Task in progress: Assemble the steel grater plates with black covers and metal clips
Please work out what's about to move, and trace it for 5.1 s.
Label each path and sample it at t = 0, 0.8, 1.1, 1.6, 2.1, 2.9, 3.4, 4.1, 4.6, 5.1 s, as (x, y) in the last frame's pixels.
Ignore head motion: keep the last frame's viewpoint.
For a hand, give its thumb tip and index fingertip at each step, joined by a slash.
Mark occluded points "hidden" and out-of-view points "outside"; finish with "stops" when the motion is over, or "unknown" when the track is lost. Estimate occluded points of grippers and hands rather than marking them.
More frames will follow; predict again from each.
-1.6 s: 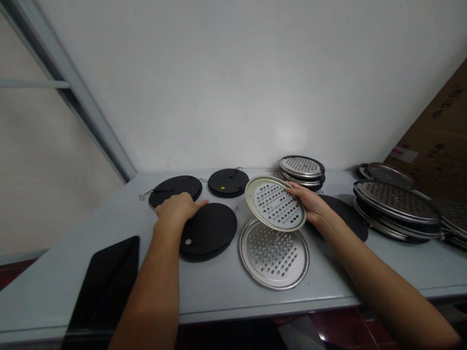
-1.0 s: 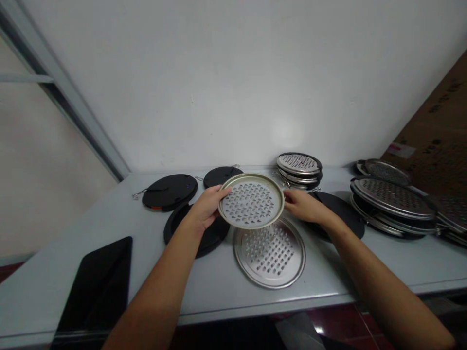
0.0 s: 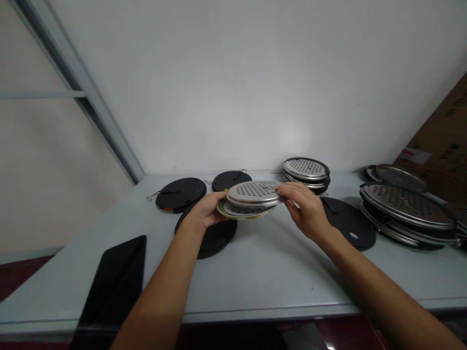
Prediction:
gold-rimmed perforated plate: (244, 210) (260, 237) hidden hidden hidden hidden hidden hidden hidden hidden
shiny steel grater plate: (255, 193) (260, 207) (263, 210) (271, 211) (271, 213) (250, 190) (270, 191) (258, 212) (177, 160) hidden
black round cover with green sticker: (209, 233) (209, 233) (209, 233) (209, 233) (209, 233) (209, 233) (228, 236) (247, 238) (197, 172) (248, 230)
left hand: (233, 194)/(240, 197) (232, 185)/(245, 190) (250, 190)/(251, 190) (252, 190)/(253, 188) (257, 192)/(254, 200) (227, 176)/(233, 187) unknown
right hand: (284, 201)/(271, 199) (273, 199)/(280, 184) (275, 195)/(278, 195) (284, 188)/(286, 196) (283, 192)/(289, 200) (270, 203)/(269, 196) (286, 185)/(286, 191) (271, 198)/(270, 195) (256, 217)/(252, 207) unknown

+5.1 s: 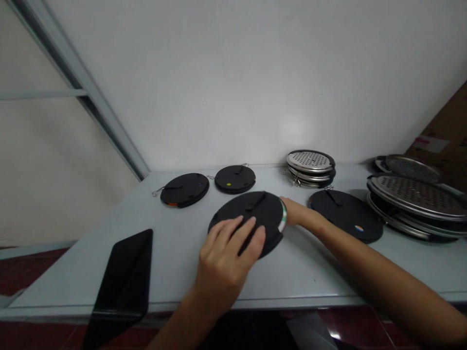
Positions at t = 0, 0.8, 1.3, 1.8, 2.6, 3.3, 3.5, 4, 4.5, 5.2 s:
black round cover with green sticker: (248, 223) (259, 229) (260, 239) stops
left hand: (242, 245)/(265, 231) (278, 265)/(271, 238) (273, 203)/(273, 210) (262, 196)/(266, 201) (266, 202)/(265, 209) (261, 199)/(258, 210) (263, 200)/(259, 210) (263, 206)/(262, 202) (269, 214)/(268, 198) (269, 215)/(268, 201)

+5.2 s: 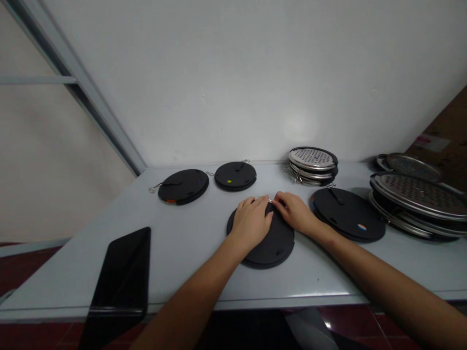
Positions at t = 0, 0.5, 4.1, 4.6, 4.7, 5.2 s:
black round cover with green sticker: (262, 237) (261, 238) (246, 167) stops
metal wire clip: (271, 200) (275, 205) (260, 160) stops
steel-rimmed white perforated plate: (414, 166) (414, 166) hidden hidden hidden (285, 202)
left hand: (271, 213)/(270, 198) (271, 212)/(274, 203) (234, 193)/(233, 198) (234, 193)/(234, 198) (235, 193)/(235, 198) (240, 183)/(248, 193)

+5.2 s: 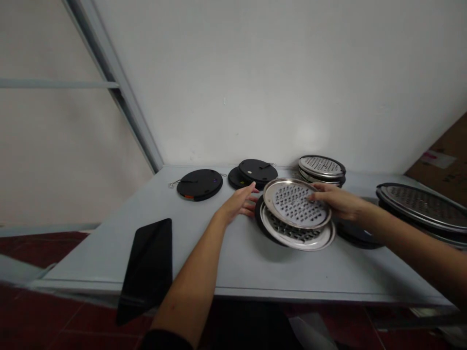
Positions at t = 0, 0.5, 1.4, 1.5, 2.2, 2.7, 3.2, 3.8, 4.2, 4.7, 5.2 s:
steel-rimmed white perforated plate: (297, 203) (280, 209) (292, 213) (291, 219) (285, 228) (286, 227) (287, 221) (285, 218) (287, 218) (287, 218) (288, 229)
shiny steel grater plate: (298, 231) (281, 239) (228, 217) (226, 217) (229, 217) (234, 220) (235, 217) (235, 212) (260, 180) (286, 214) (284, 223)
black round cover with pale sticker: (261, 216) (249, 224) (211, 235) (210, 236) (217, 214) stops
left hand: (256, 184)/(261, 193) (260, 200)/(262, 193) (214, 199)/(214, 193) (211, 200)/(212, 193) (229, 202)/(220, 199) (234, 204)/(228, 200) (235, 199)/(229, 199) (257, 227)/(255, 227) (259, 187)/(255, 199) (272, 200)/(266, 202) (272, 207)/(256, 209)
right hand: (307, 202)/(301, 190) (288, 205)/(285, 198) (294, 199)/(296, 196) (292, 203)/(295, 199) (288, 213)/(285, 205) (284, 231)/(284, 229) (285, 255)/(281, 235) (284, 234)/(281, 225) (288, 208)/(288, 190) (298, 193)/(298, 198) (291, 203)/(297, 206)

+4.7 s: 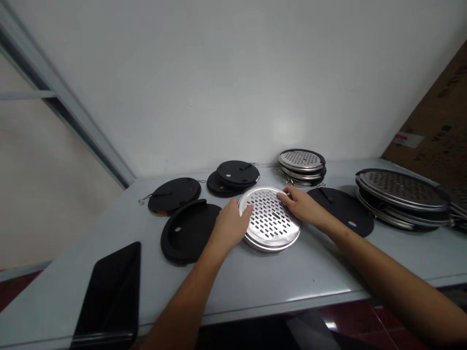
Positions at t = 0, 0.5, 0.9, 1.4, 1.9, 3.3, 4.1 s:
steel-rimmed white perforated plate: (270, 249) (271, 252) (273, 254) (274, 257) hidden hidden hidden
shiny steel grater plate: (269, 217) (269, 227) (269, 229) (272, 225) (265, 214) (265, 221) (268, 236)
black round cover with pale sticker: (191, 231) (191, 231) (191, 231) (191, 231) (191, 231) (225, 231) (250, 260)
left hand: (251, 205)/(247, 208) (253, 212)/(238, 216) (252, 213)/(234, 216) (255, 208)/(246, 206) (248, 194)/(247, 197) (214, 216)/(211, 209) (260, 211)/(253, 206)
right hand: (279, 193)/(281, 198) (274, 204)/(281, 206) (274, 200)/(278, 202) (274, 195)/(279, 205) (277, 187)/(279, 200) (271, 199)/(274, 203) (267, 202)/(270, 203)

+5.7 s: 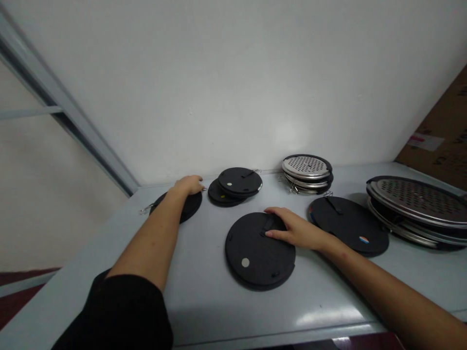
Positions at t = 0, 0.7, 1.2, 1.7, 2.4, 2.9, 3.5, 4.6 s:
black round cover with pale sticker: (260, 250) (261, 262) (265, 282) (265, 282) (265, 282) (265, 282) (265, 282) (269, 269)
metal wire clip: (204, 188) (227, 192) (250, 196) (271, 218) (268, 225) (268, 226) (268, 224) (263, 219)
left hand: (204, 187)/(201, 183) (210, 187)/(208, 185) (248, 201)/(246, 204) (278, 225)/(275, 230) (269, 216)/(269, 227) (269, 229)/(273, 226) (268, 229)/(269, 224) (266, 230)/(263, 217)
right hand: (267, 234)/(263, 215) (279, 238)/(268, 233) (269, 227)/(263, 209) (271, 216)/(273, 222) (269, 227)/(273, 234) (274, 232)/(273, 234) (269, 228)/(272, 232) (267, 222)/(268, 225)

